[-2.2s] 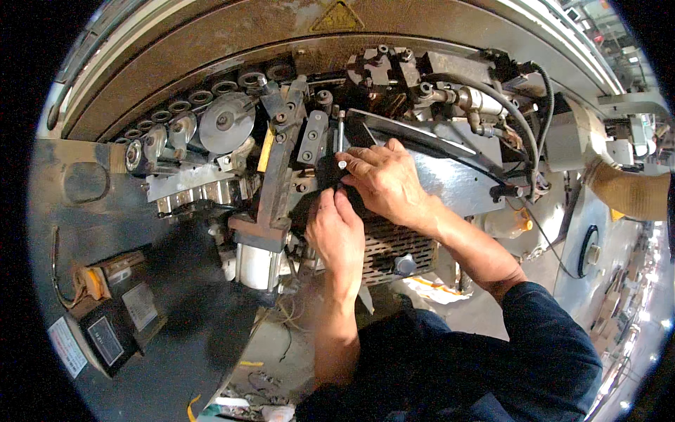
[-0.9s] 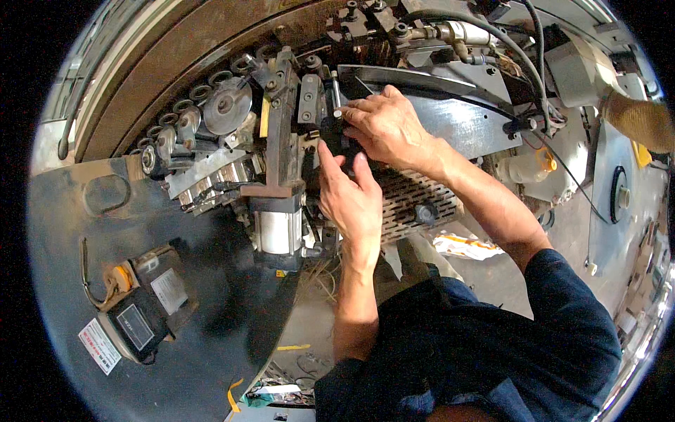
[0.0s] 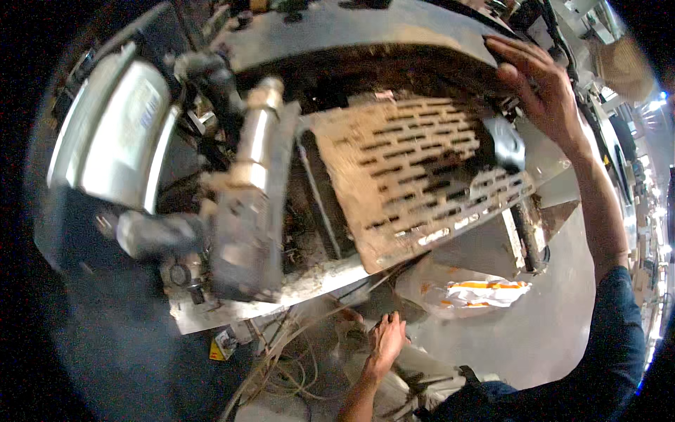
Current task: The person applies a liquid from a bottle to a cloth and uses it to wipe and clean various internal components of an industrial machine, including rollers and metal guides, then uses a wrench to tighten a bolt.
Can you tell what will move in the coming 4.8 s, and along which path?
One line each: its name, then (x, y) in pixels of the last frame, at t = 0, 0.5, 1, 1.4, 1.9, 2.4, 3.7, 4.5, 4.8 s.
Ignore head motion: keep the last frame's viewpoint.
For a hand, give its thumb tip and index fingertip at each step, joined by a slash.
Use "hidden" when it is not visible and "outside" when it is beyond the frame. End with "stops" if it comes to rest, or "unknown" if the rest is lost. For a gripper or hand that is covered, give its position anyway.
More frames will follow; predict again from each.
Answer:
left hand: (403, 325)/(395, 315) (414, 320)/(407, 312) (418, 322)/(411, 316) (403, 320)/(398, 316) (410, 343)/(407, 334) (320, 15)/(276, 18) (318, 29)/(303, 38) (324, 31)/(301, 41) (329, 43)/(300, 42)
right hand: (502, 69)/(496, 46) (506, 88)/(496, 51) (504, 77)/(496, 59) (508, 75)/(503, 63) (496, 77)/(484, 40) outside (326, 15)/(323, 2) (339, 10)/outside (326, 1)/outside

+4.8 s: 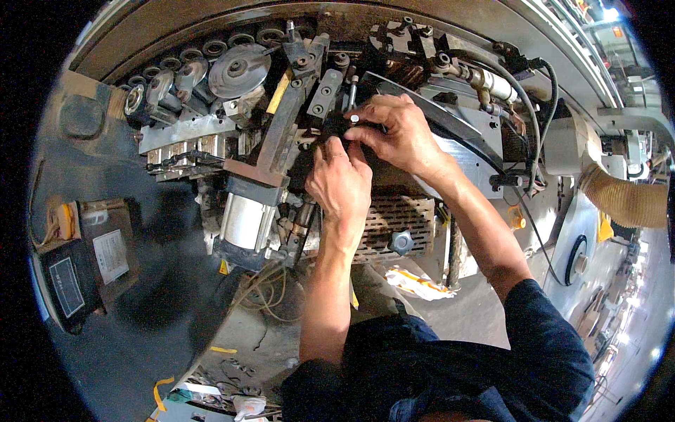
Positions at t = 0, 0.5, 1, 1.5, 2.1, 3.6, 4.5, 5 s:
silver combination wrench: (426, 216) (426, 216) (426, 216) (426, 216) (434, 233) (366, 122) (372, 128) (376, 133)
left hand: (352, 150)/(337, 141) (348, 148)/(341, 145) (334, 145)/(330, 144) (371, 255)/(366, 238) (382, 299)/(385, 286) (335, 305)/(332, 300) stops
right hand: (355, 138)/(356, 121) (363, 136)/(358, 131) (363, 137)/(352, 124) (442, 253)/(444, 240) (442, 249)/(443, 249) (426, 152)/(418, 150) (430, 160)/(426, 159) (424, 162)/(423, 157)

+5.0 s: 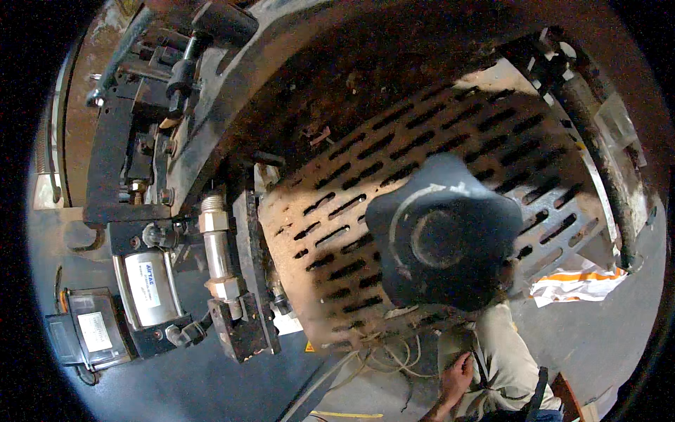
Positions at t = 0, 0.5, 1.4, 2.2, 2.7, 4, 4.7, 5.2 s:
silver combination wrench: (119, 57) (115, 39) (481, 87) (587, 195) (597, 299) (466, 368) (442, 369) (107, 182)
left hand: (470, 360)/(467, 352) (473, 356)/(470, 349) (211, 125)/(229, 145) (203, 123)/(194, 150) (196, 117)/(197, 151) (399, 368)/(398, 359) (449, 386)/(452, 373) (131, 284)/(150, 270)
right hand: outside outside (602, 135)/(588, 135) (618, 242)/(612, 230) (601, 320)/(600, 317) (480, 376)/(483, 377) (456, 386)/(464, 364) (439, 383)/(438, 375)

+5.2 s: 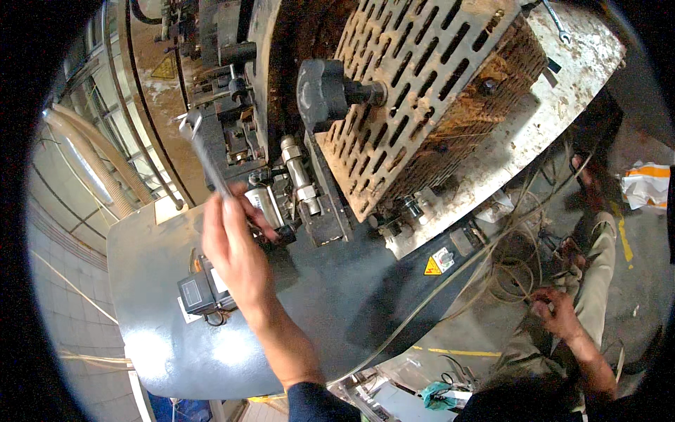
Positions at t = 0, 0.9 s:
silver combination wrench: (209, 162) (216, 97)
left hand: (229, 200)/(244, 193) (215, 115)/(225, 122)
right hand: (540, 304)/(539, 293) (552, 296)/(548, 288)

